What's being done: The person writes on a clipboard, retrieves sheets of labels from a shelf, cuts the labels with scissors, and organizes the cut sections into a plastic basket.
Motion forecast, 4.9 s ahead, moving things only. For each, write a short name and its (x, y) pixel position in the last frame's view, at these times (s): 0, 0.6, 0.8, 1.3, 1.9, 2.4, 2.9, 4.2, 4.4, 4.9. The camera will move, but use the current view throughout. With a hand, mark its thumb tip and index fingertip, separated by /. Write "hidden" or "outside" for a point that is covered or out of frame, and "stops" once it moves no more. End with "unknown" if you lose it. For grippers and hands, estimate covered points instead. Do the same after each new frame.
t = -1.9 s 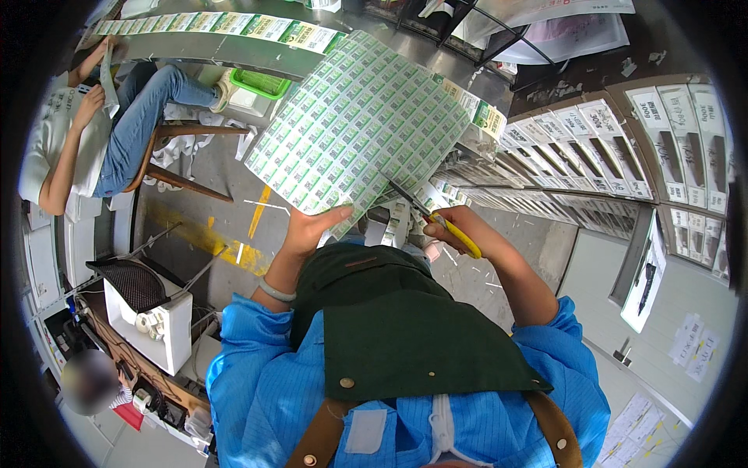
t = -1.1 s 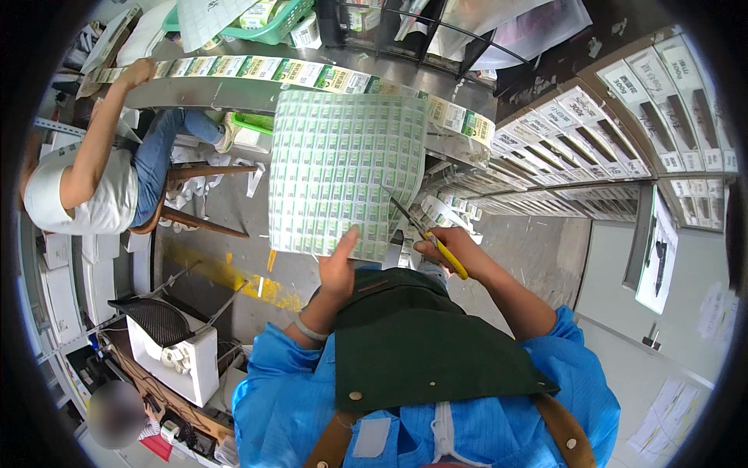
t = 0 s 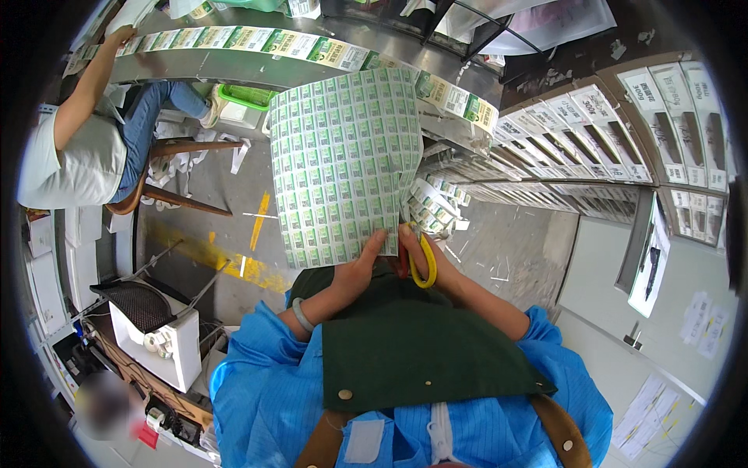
red and yellow scissors: (415, 238) (415, 236) (414, 233) (408, 227) (409, 219) (405, 209) (401, 201) (395, 182) (395, 179) (393, 170)
right hand: (402, 226)/(395, 252) (404, 224)/(395, 246) (402, 223)/(397, 250) (399, 221)/(397, 252) (396, 214)/(399, 243) (395, 206)/(395, 239) (392, 199)/(392, 233) (386, 176)/(380, 211) (385, 174)/(379, 209) (381, 163)/(373, 191)

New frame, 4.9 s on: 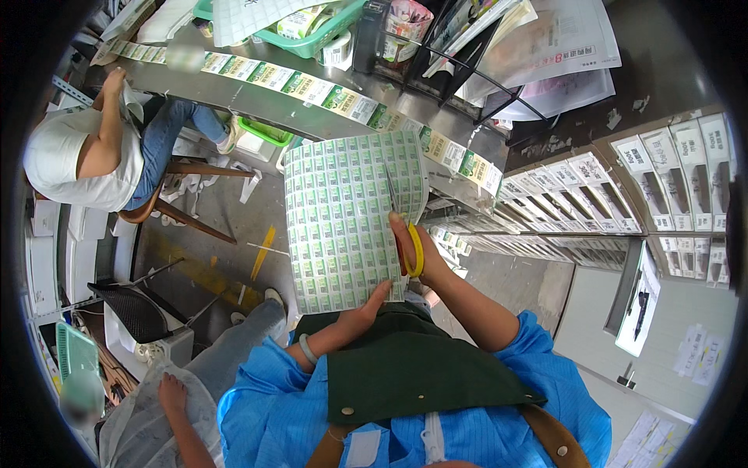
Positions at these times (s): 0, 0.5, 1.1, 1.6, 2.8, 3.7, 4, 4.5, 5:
large green label sheet: (351, 219) (349, 224) (344, 216) (344, 202) (320, 198) (421, 270) (432, 281) (416, 221) (485, 326)
narrow green label strip: hidden hidden hidden hidden (387, 169) (497, 253) (545, 244) (562, 294) (567, 281)
red and yellow scissors: (403, 222) (402, 208) (403, 194) (399, 187) (415, 143) (528, 225) (576, 218) (614, 261) (625, 246)
left hand: (386, 286)/(388, 278) (386, 290)/(388, 278) (383, 286)/(383, 271) (376, 279)/(378, 262) (356, 265)/(364, 253) (431, 254)/(432, 243) (441, 233)/(437, 217) (311, 174)/(303, 131) (518, 288)/(511, 281)
right hand: (394, 216)/(383, 240) (394, 201)/(375, 214) (397, 184)/(377, 208) (398, 174)/(378, 198) (393, 157)/(413, 138) (507, 245)/(522, 209) (569, 235)/(586, 208) (586, 272)/(592, 258) (602, 252)/(605, 245)

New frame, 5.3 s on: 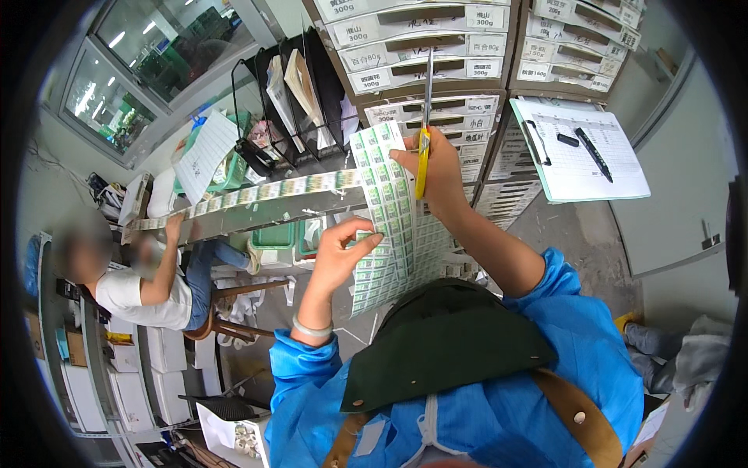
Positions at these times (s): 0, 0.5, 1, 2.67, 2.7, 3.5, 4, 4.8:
large green label sheet: (380, 271) (379, 259) (376, 253) (375, 162) (377, 163) (452, 186) (440, 176) (545, 166)
narrow green label strip: (388, 193) (390, 193) (391, 197) (590, 278) (589, 278) (621, 245) (633, 235) (643, 244)
red and yellow scissors: (424, 131) (429, 142) (426, 154) (638, 236) (638, 233) (657, 196) (655, 191) (664, 198)
clipboard with paper form: (581, 150) (581, 150) (581, 150) (581, 150) (581, 150) (578, 157) (577, 161) (603, 178)
left hand: (376, 240)/(375, 235) (379, 229)/(377, 226) (372, 215)/(372, 215) (281, 188)/(270, 176) (282, 188)/(271, 175) (395, 177)/(388, 147) (388, 182)/(377, 153) (515, 169)/(496, 143)
right hand: (394, 156)/(405, 148) (399, 162)/(413, 157) (399, 174)/(413, 165) (630, 224)/(622, 233) (631, 223)/(623, 232) (649, 191)/(643, 203) (639, 193)/(643, 190) (648, 204)/(653, 199)

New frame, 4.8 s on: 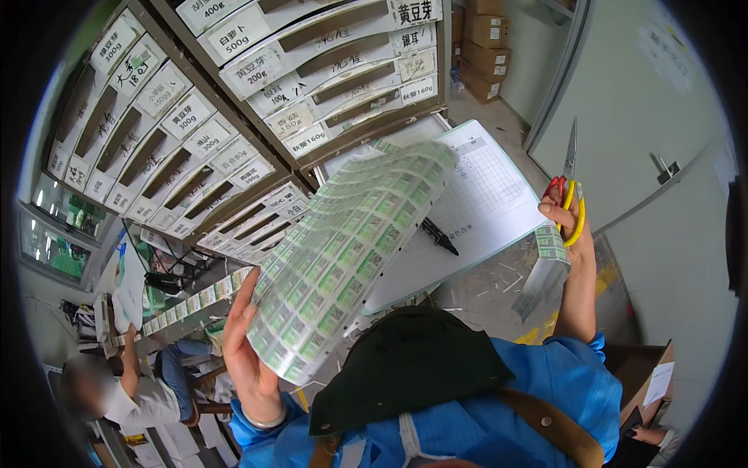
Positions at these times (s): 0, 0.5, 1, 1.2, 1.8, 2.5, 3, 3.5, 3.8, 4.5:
large green label sheet: (345, 252) (378, 187) (393, 168) (399, 160) (399, 184) stops
narrow green label strip: (546, 263) (545, 260) (545, 263) (545, 262) (544, 264) (548, 311) (540, 345) (538, 351) (539, 352) (543, 357)
red and yellow scissors: (568, 191) (564, 186) (565, 189) (564, 188) (565, 194) (588, 237) (586, 279) (584, 283) (584, 281) (587, 291)
clipboard with paper form: (450, 216) (452, 213) (444, 215) (443, 215) (439, 219) (444, 266) (442, 292) (451, 295) (454, 296) (461, 305)
black marker: (436, 234) (436, 234) (436, 234) (436, 234) (436, 234) (436, 234) (436, 234) (436, 234) (434, 317) (435, 249)
black marker cap: (368, 206) (368, 206) (368, 206) (368, 206) (368, 206) (368, 206) (368, 206) (399, 271) hidden hidden
left hand: (253, 316)/(254, 277) (324, 241)/(307, 218) (359, 195)/(343, 171) (367, 191)/(340, 166) (341, 263)/(341, 275) (344, 317)/(347, 299) (317, 300)/(311, 284) (388, 277)/(399, 264) (403, 302)/(426, 283) (408, 254)/(412, 240)
right hand: (542, 210)/(552, 197) (540, 207)/(550, 196) (540, 210)/(550, 199) (540, 211)/(550, 200) (541, 213)/(554, 205) (553, 259)/(571, 248) (553, 296)/(569, 284) (550, 298)/(566, 293) (552, 300)/(566, 295) (556, 310)/(572, 299)

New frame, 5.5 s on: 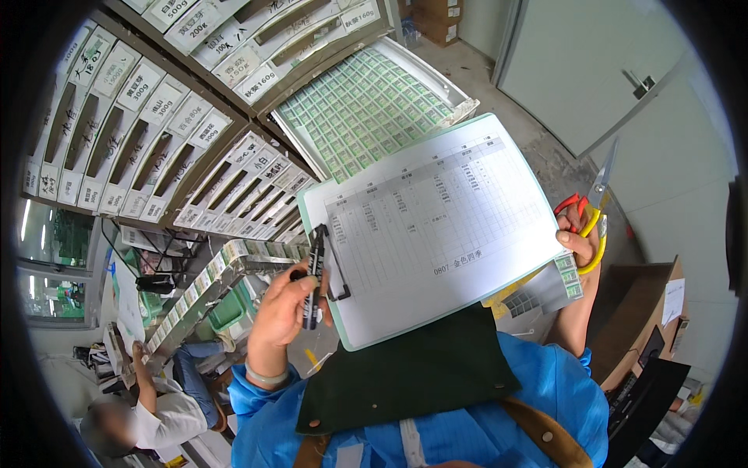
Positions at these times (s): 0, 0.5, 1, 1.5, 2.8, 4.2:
large green label sheet: (362, 111) (362, 111) (362, 111) (363, 108) (614, 97) hidden
narrow green label strip: (547, 287) (544, 289) (521, 148) (491, 132) (648, 157) (579, 66)
red and yellow scissors: (589, 211) (577, 207) (490, 92) (445, 86) (664, 66) hidden
clipboard with paper form: (430, 230) (423, 229) (418, 233) (414, 232) (379, 119) (370, 130)
black marker: (314, 276) (301, 267) (299, 264) (307, 270) (276, 170) (336, 40)
white drawer labeled 200g: (243, 9) (243, 9) (243, 9) (243, 9) (243, 9) outside
left hand: (309, 276)/(322, 280) (294, 262)/(309, 269) (293, 262)/(305, 266) (300, 269)/(312, 270) (269, 162)/(285, 171) (318, 23)/(352, 7)
right hand: (559, 235)/(577, 224) (554, 232)/(564, 221) (469, 108)/(484, 91) (421, 103)/(428, 94) (647, 65)/(651, 81) unknown

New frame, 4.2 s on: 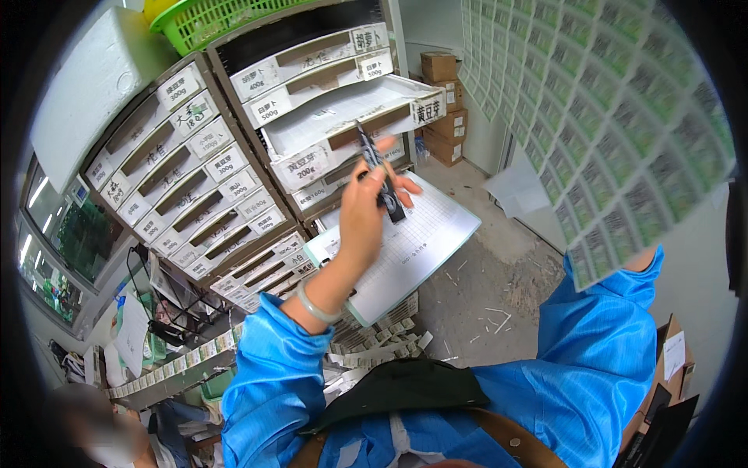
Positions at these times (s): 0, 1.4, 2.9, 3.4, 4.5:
large green label sheet: (596, 123) (401, 113) (310, 117) (310, 117) hidden
narrow green label strip: (526, 199) (521, 149) (493, 154) (526, 214) (311, 277)
red and yellow scissors: hidden (479, 47) (490, 58) (534, 106) (345, 165)
black marker: (380, 175) (258, 170) (378, 113) (357, 128) (297, 366)
white drawer labeled 200g: (356, 131) (335, 135) (335, 135) (349, 124) hidden
left hand: (378, 170)/(397, 157) (240, 157)/(276, 171) (383, 117)/(375, 118) (357, 114)/(371, 129) (301, 371)/(300, 356)
right hand: (635, 20)/(627, 20) (476, 68)/(469, 72) (465, 71)/(467, 74) (509, 122)/(503, 128) (323, 172)/(329, 173)

